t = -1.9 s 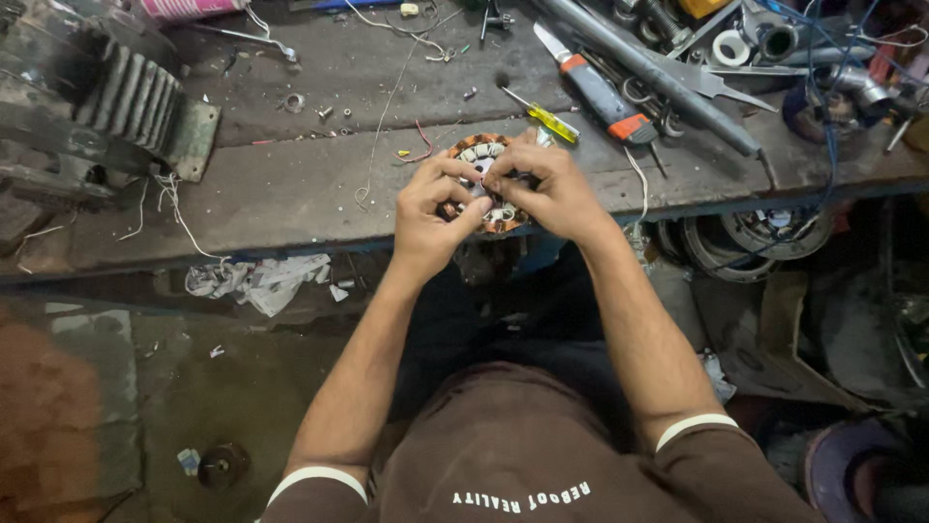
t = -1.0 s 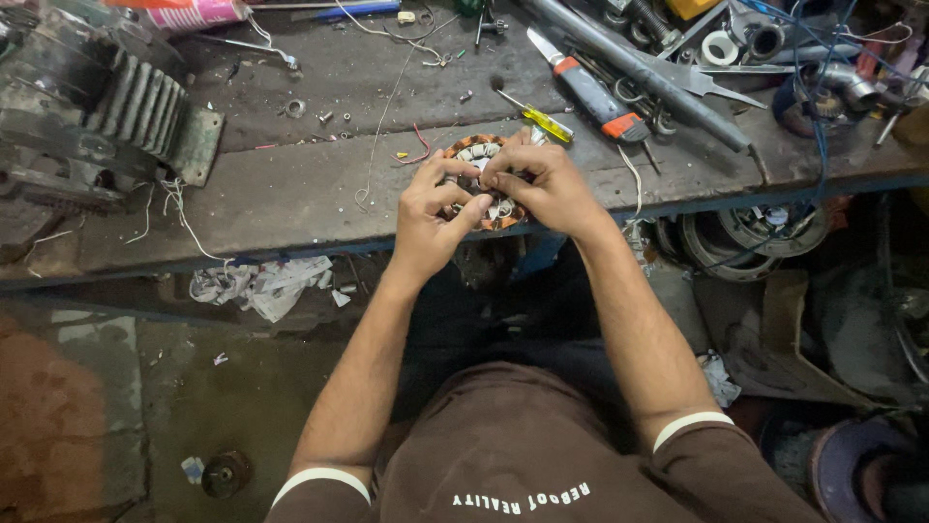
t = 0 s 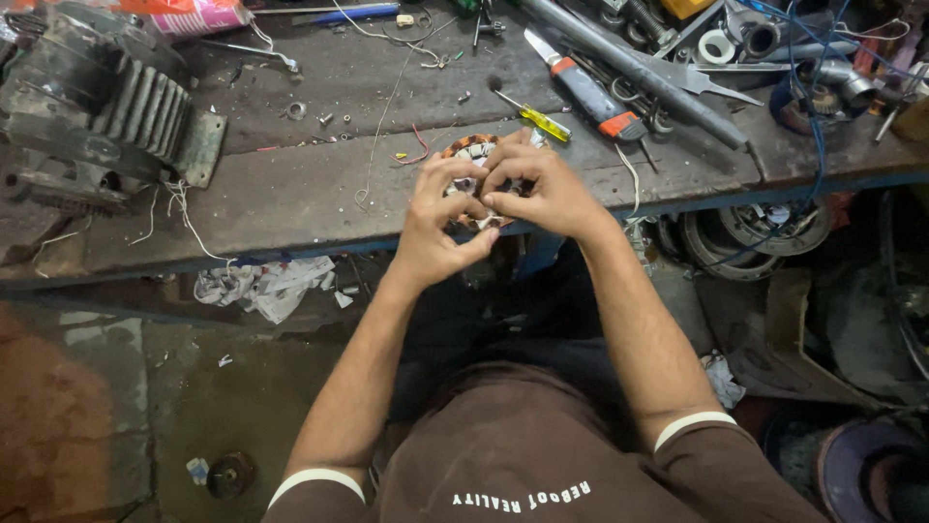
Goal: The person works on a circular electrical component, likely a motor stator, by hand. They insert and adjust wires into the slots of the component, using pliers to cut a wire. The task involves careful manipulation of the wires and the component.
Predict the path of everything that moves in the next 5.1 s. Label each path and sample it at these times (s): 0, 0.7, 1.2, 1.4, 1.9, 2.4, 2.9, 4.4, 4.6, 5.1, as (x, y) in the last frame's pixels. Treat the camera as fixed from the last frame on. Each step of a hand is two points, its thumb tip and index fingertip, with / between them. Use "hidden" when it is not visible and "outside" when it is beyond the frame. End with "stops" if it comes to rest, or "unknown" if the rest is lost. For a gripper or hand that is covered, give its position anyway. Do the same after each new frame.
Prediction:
thin copper wire: hidden hidden (504, 249) (503, 251) (495, 244) (493, 252) (490, 269) (502, 246) (506, 245) (537, 228)
small white insulation sleeve: hidden hidden (503, 226) (503, 226) (500, 209) (512, 187) (504, 179) hidden hidden hidden
left hand: (491, 233)/(480, 218) (503, 229)/(499, 218) (509, 266)/(503, 263) (499, 272)/(499, 267) (487, 269)/(491, 260) (484, 276)/(485, 271) (477, 300)/(475, 299) (490, 234)/(483, 224) (491, 214)/(491, 207) (490, 221)/(505, 218)
right hand: (491, 206)/(488, 196) (496, 203)/(501, 200) (493, 202)/(503, 203) (503, 191)/(510, 190) (500, 216)/(506, 201) (508, 189)/(507, 181) (502, 192)/(498, 184) (514, 275)/(505, 277) (536, 269)/(519, 276) (601, 212)/(578, 230)

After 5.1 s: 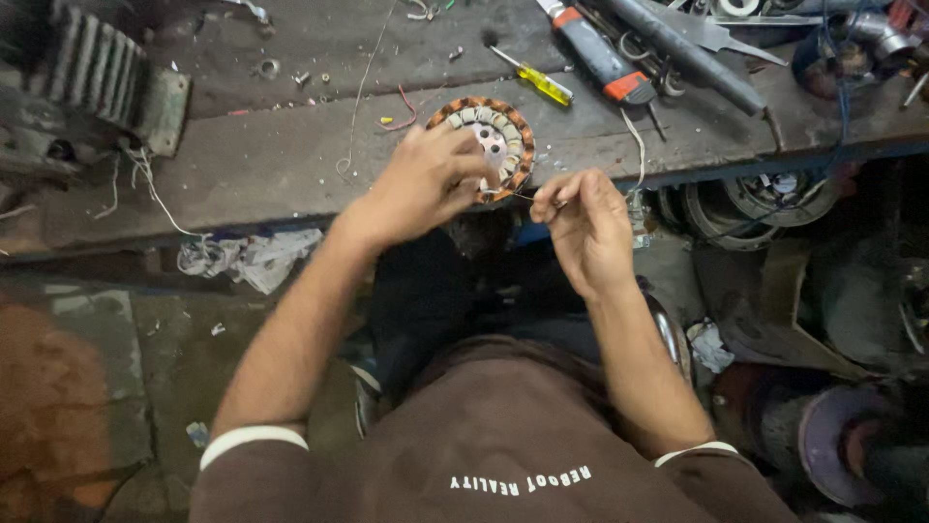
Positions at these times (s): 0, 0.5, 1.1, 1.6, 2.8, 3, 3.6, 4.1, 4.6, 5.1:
thin copper wire: (525, 198) (507, 217) (497, 216) (505, 223) (473, 225) hidden hidden hidden hidden hidden
left hand: (474, 189)/(490, 186) (471, 188)/(488, 181) (479, 191)/(489, 181) (488, 181)/(488, 170) (474, 187)/(476, 177) (488, 140)/(490, 136) (473, 127)/(475, 126) (480, 114)/(474, 124) (394, 129)/(394, 123) (397, 113)/(392, 121)
right hand: (595, 180)/(569, 199) (547, 211)/(542, 246) (497, 275)/(508, 283) (543, 259)/(537, 288) (520, 298)/(514, 267) (592, 213)/(591, 205) (625, 60)/(641, 44) (623, 68)/(645, 49) (614, 66)/(634, 51) (599, 66)/(615, 47)

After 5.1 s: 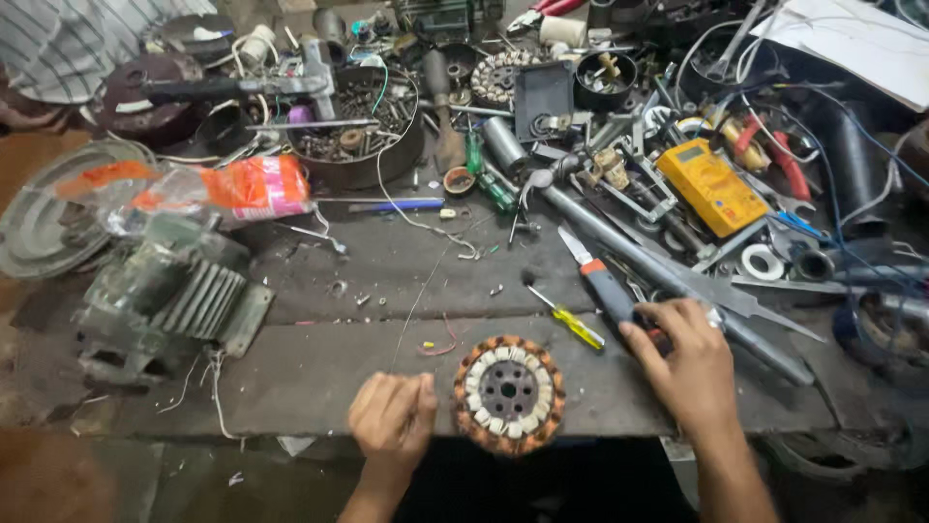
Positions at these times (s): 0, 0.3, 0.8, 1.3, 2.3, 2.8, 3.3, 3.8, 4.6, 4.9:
left hand: (427, 369)/(422, 377) (432, 345)/(427, 352) (427, 339)/(422, 355) (456, 349)/(444, 356) outside (496, 442)/(494, 423) (510, 466)/(505, 456) (511, 501)/outside (510, 509)/(522, 495) (504, 465)/(517, 475)
right hand: (625, 326)/(639, 309) (620, 334)/(636, 301) (640, 340)/(651, 320) outside/(612, 520) outside outside outside outside (533, 516)/(520, 506) outside

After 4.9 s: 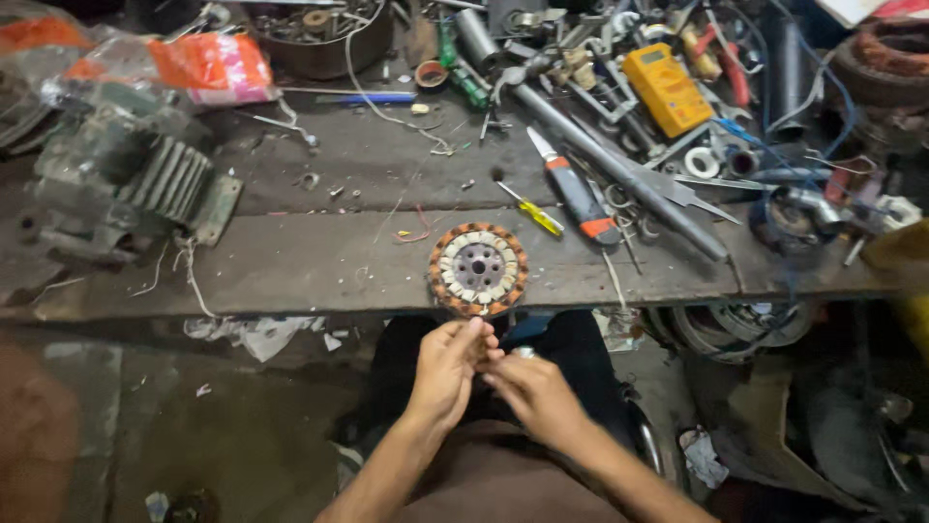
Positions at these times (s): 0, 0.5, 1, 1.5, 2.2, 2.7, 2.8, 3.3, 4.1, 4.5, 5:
orange and grey utility knife: (572, 189) (572, 189) (557, 179) (528, 284) (529, 317) (520, 324) (520, 324) (518, 328) (508, 319) (503, 326) (501, 322)
thin copper wire: (482, 315) (481, 318) hidden hidden (482, 338) (463, 317) (463, 317) hidden hidden hidden hidden
left hand: (474, 321)/(485, 329) (478, 326)/(464, 338) (480, 315)/(479, 307) (484, 329)/(473, 325) (482, 357)/(481, 356) (448, 330)/(448, 347) (447, 329)/(446, 346) (458, 321)/(462, 339) (429, 307)/(420, 321) stops
right hand: (489, 383)/(487, 370) (560, 235)/(572, 219) (566, 229)/(584, 190) (562, 330)/(545, 283) (535, 365)/(538, 315) (536, 362)/(524, 329) (535, 361)/(522, 328) (534, 367)/(525, 330) (520, 360)/(516, 315) (518, 367)/(508, 324) (519, 362)/(512, 314)

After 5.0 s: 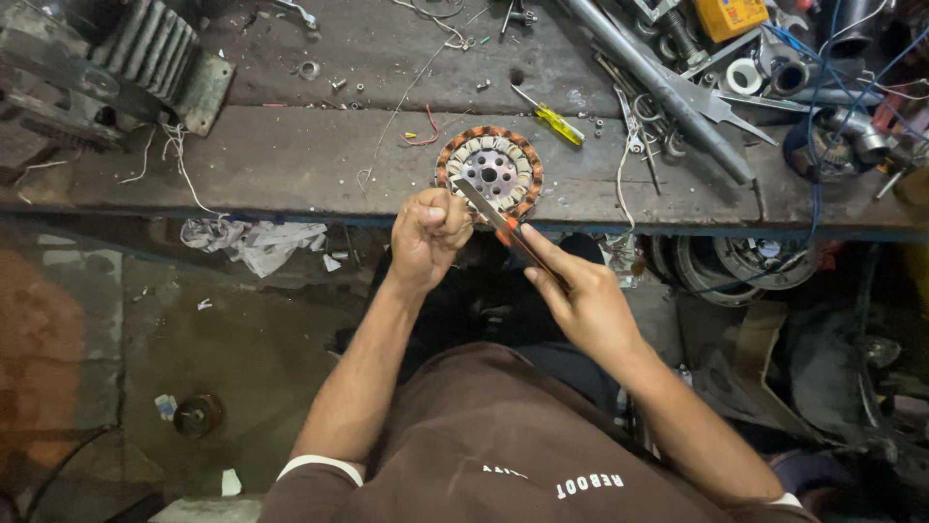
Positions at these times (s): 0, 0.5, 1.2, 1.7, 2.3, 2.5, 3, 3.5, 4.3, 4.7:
orange and grey utility knife: (515, 238) (515, 236) (608, 181) (633, 147) stops
small yellow screwdriver: (549, 116) (549, 116) (551, 114) (567, 106) stops
thin copper wire: hidden hidden (472, 222) (502, 243) hidden hidden hidden hidden hidden hidden
small white insulation sleeve: hidden hidden hidden hidden hidden hidden hidden (542, 293) (546, 247) (553, 244)
left hand: (436, 211)/(424, 229) (436, 209)/(424, 227) (421, 225)/(416, 247) (482, 259)/(474, 283) (503, 227)/(489, 196) (502, 218)/(497, 199) (520, 317)/(512, 293) unknown
right hand: (533, 279)/(529, 227) (536, 273)/(529, 224) (604, 217)/(621, 175) (518, 249)/(520, 233) (504, 332)/(503, 326) (503, 337)/(500, 331) (520, 340)/(517, 330) (542, 296)/(545, 299) (561, 247)/(563, 238) (556, 259)/(565, 255)

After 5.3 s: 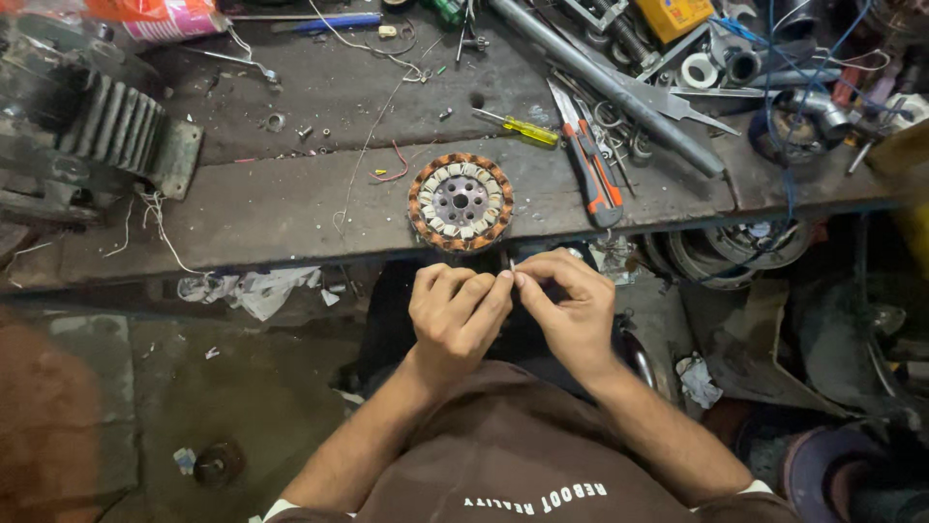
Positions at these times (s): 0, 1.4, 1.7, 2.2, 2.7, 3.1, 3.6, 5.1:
small white insulation sleeve: (512, 267) (505, 287) (500, 277) (511, 285) (513, 293) (510, 314) hidden hidden
left hand: (508, 293)/(508, 274) (500, 298)/(496, 287) (496, 293)/(491, 286) (504, 304)/(501, 291) (505, 303)/(500, 297) (481, 433)/(479, 418) (498, 387)/(487, 371) (497, 164)/(498, 164)
right hand: (520, 277)/(521, 274) (510, 292)/(513, 286) (513, 291)/(523, 276) (522, 302)/(527, 291) (519, 297)/(522, 293) (516, 320)/(520, 320) (516, 346)/(518, 342) (524, 191)/(527, 185)

